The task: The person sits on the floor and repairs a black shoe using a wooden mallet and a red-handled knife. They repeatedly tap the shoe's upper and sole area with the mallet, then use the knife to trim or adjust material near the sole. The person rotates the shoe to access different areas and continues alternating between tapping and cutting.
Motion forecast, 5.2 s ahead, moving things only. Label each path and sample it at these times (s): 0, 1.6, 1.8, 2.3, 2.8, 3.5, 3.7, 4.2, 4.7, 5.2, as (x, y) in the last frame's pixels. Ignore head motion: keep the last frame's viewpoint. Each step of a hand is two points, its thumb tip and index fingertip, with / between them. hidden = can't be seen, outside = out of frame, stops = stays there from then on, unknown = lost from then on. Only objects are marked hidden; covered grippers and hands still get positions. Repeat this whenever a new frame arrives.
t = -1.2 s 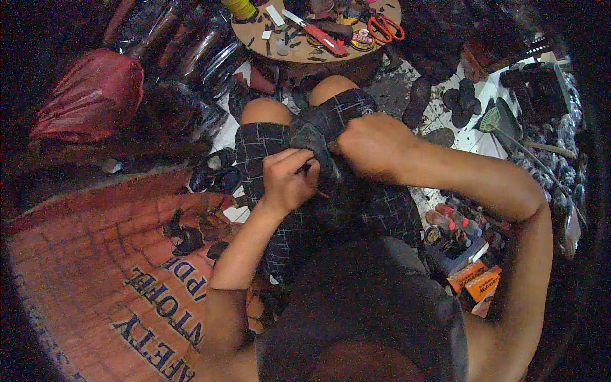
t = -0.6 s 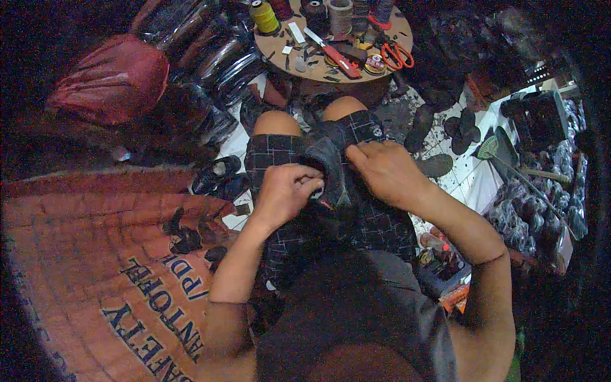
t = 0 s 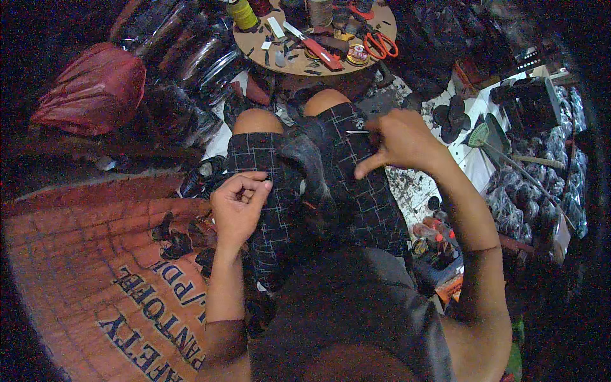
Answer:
stitching awl with yellow wooden handle: (370, 132) (369, 174) (348, 184) (342, 182) (360, 176) (383, 170) (356, 148) (403, 134) (337, 181) (339, 186)
left hand: (267, 183)/(262, 187) (194, 210)/(200, 212) (244, 206)/(241, 204) (284, 181)/(280, 182) (302, 176)/(303, 172) (269, 181)/(266, 179) (262, 180)/(257, 183) (214, 174)/(214, 177) (249, 201)/(235, 209) (207, 228)/(204, 230)
right hand: (360, 180)/(381, 141) (370, 167)/(360, 152) (353, 191)/(337, 172) (351, 190)/(331, 174) (333, 179)/(333, 177) (365, 197)/(392, 173) (351, 192)/(372, 159) (397, 138)/(385, 115) (333, 154)/(320, 172) (464, 140)/(456, 135)

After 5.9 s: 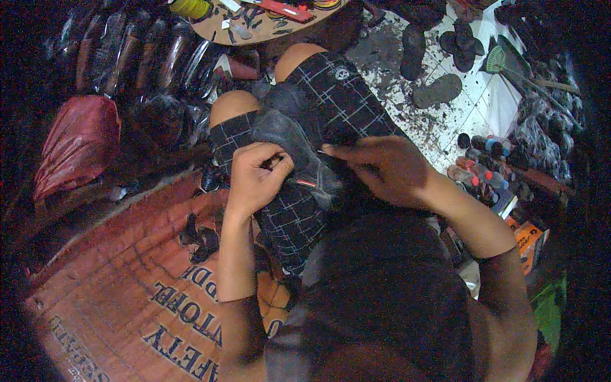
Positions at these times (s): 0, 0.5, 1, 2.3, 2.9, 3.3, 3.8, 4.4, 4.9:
stitching awl with yellow wooden handle: (344, 157) hidden hidden (330, 143) (332, 136) (332, 138) (362, 106) (390, 122) (390, 110)
left hand: (286, 159)/(281, 155) (286, 155)/(281, 156) (296, 151)/(293, 149) (294, 163)/(293, 156) (270, 162)/(270, 157) (280, 168)/(282, 162) (252, 168)/(249, 170) (309, 154)/(304, 160) (298, 143)/(306, 139)
right hand: (356, 167)/(324, 148) (318, 165)/(322, 168) (349, 154)/(334, 142) (335, 147)/(339, 134) (328, 147)/(337, 132) (326, 150)/(344, 139) (363, 160)/(386, 116) (369, 126)/(356, 88) (370, 81)/(355, 102)

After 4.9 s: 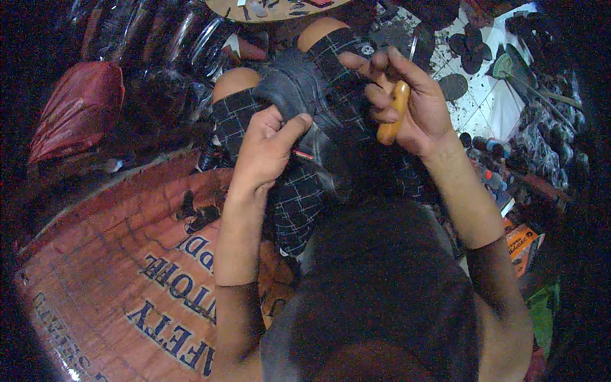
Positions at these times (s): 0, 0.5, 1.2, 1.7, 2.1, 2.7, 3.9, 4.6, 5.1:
stitching awl with yellow wooden handle: (402, 88) (340, 107) (412, 101) (357, 128) (363, 117) (368, 111) (358, 115) (345, 119) (346, 116)
left hand: (307, 116)/(315, 113) (252, 155)/(245, 158) (195, 225)/(200, 216) (291, 125)/(289, 127) (305, 126)/(304, 129) (318, 135)/(307, 133) (247, 144)/(250, 123) (269, 146)/(269, 138) (301, 135)/(300, 137)
right hand: (385, 60)/(369, 77) (312, 131)/(350, 121) (405, 105)/(394, 83) (375, 138)/(343, 123) (369, 121)/(346, 118) (367, 118)/(346, 118) (361, 120)/(360, 107) (360, 123)/(351, 109) (343, 122)/(355, 114)

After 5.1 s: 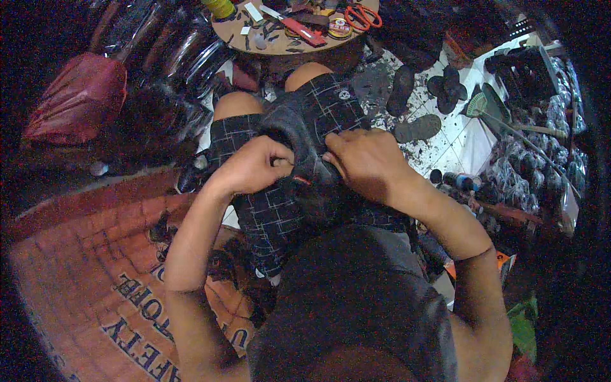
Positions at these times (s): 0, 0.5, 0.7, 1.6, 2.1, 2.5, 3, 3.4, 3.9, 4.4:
black leather shoe: (308, 153) (307, 151) (307, 151) (298, 156) (294, 153) (294, 153) (297, 155) (304, 158) stops
stitching awl with yellow wooden handle: (330, 151) (371, 121) (352, 137) (366, 148) (333, 147) (377, 138) (340, 173) (350, 170) (344, 167) (342, 166)
left hand: (286, 166)/(285, 167) (279, 159)/(270, 165) (258, 147)/(252, 157) (296, 161)/(298, 159) (216, 183)/(207, 190) (169, 194)/(169, 195) (270, 155)/(269, 152) (286, 164)/(288, 158) (286, 157)/(286, 156) (289, 161)/(285, 161)
right hand: (327, 157)/(338, 149) (363, 166)/(385, 135) (362, 173)/(367, 137) (348, 131)/(341, 139) (306, 173)/(338, 158) (364, 129)/(366, 127) (351, 180)/(333, 165) (363, 173)/(341, 162) (350, 170)/(331, 161) (357, 170)/(334, 163)

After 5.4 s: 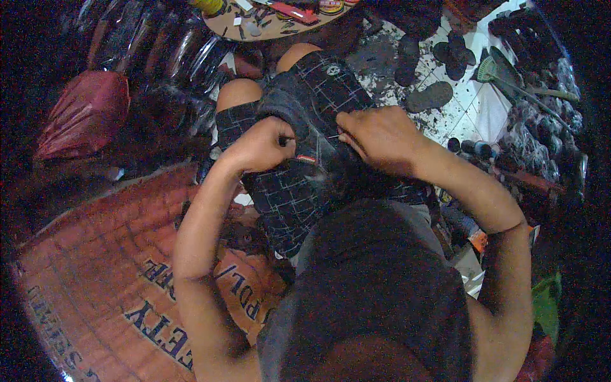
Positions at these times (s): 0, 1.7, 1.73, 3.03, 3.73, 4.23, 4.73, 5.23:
black leather shoe: (311, 134) (308, 138) (309, 138) (317, 139) (330, 142) (331, 142) (323, 137) (328, 135)
stitching awl with yellow wooden handle: (342, 135) (352, 121) (353, 121) (367, 146) hidden hidden hidden (361, 136)
left hand: (291, 146)/(289, 147) (301, 134)/(303, 141) (301, 134)/(301, 141) (285, 140)/(282, 140) (331, 158)/(332, 138) (331, 158)/(327, 147) (319, 161)/(331, 158) (301, 154)/(302, 155)
right hand: (344, 140)/(349, 129) (330, 145)/(363, 131) (328, 151)/(364, 132) (378, 154)/(359, 144) (383, 137)/(383, 136) (362, 145)/(364, 144) (367, 138)/(367, 126) (357, 147)/(370, 130)

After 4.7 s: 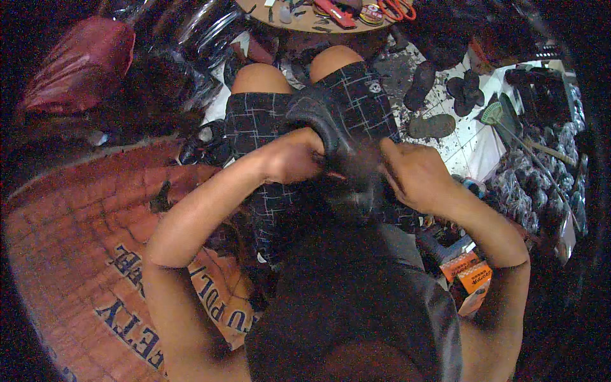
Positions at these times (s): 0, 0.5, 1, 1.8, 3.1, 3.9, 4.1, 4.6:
black leather shoe: (336, 151) (339, 149) (337, 151) (337, 151) (337, 151) (346, 152) stops
stitching awl with yellow wooden handle: hidden (376, 161) (415, 130) hidden (419, 171) (398, 173) (400, 169) hidden
left hand: (327, 175)/(340, 175) (307, 162)/(307, 163) (303, 160)/(303, 150) (233, 131)/(241, 116) (223, 172)/(213, 163) (321, 153)/(321, 144) (339, 160)/(341, 158) (345, 161)/(347, 142)
right hand: (381, 164)/(384, 152) (371, 171)/(385, 156) (408, 175)/(419, 140) (382, 179)/(381, 149) (415, 174)/(412, 154) (400, 183)/(381, 168) (403, 175)/(380, 166) (397, 173)/(376, 167)

